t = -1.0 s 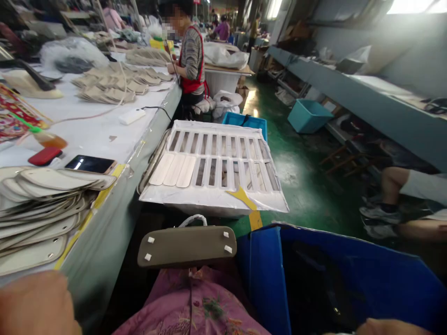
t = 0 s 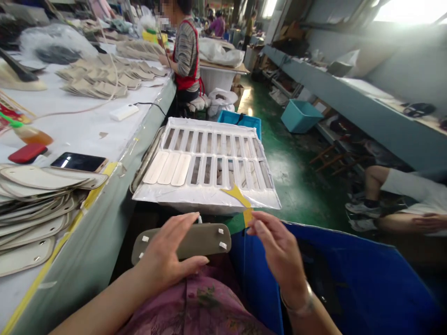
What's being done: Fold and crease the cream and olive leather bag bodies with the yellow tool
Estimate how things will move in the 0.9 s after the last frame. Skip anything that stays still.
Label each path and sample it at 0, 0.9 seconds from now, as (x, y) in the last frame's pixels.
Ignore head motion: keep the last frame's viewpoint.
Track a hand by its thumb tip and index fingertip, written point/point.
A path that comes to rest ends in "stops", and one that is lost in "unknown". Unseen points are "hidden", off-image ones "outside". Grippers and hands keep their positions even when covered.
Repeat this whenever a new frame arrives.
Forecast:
right hand: (263, 230)/(255, 219) (228, 232)/(225, 223)

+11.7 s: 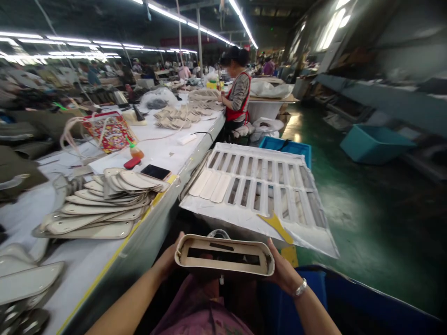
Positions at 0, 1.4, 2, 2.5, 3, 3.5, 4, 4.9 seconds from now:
olive leather bag body with cream lining: (224, 258) (224, 263) (225, 265) (203, 245) stops
cream oblong base panel: (200, 182) (200, 182) (200, 182) (200, 182) (207, 180) (198, 179) (194, 165) (235, 195)
right hand: (267, 240)/(251, 256) (261, 276)/(264, 291) unknown

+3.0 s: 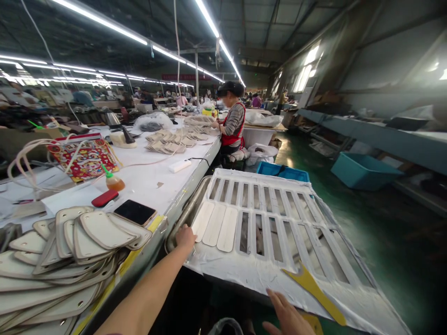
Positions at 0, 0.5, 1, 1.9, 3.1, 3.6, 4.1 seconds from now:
cream oblong base panel: (203, 221) (191, 221) (186, 207) outside outside outside outside
left hand: (195, 232)/(192, 229) (185, 228)/(187, 228) (196, 217)/(198, 217) unknown
right hand: (268, 320)/(263, 283) (263, 288)/(248, 274) (238, 296)/(229, 277) outside outside outside outside

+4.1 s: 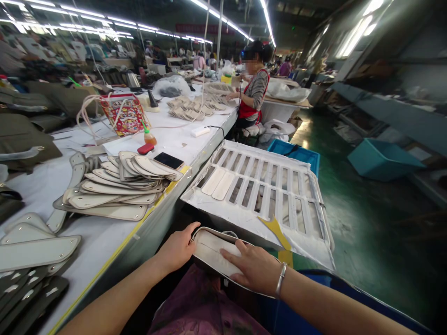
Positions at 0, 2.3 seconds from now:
olive leather bag body with cream lining: (227, 263) (238, 255)
cream oblong base panel: (222, 255) (238, 253)
right hand: (234, 280)/(221, 251) (290, 268)/(277, 246)

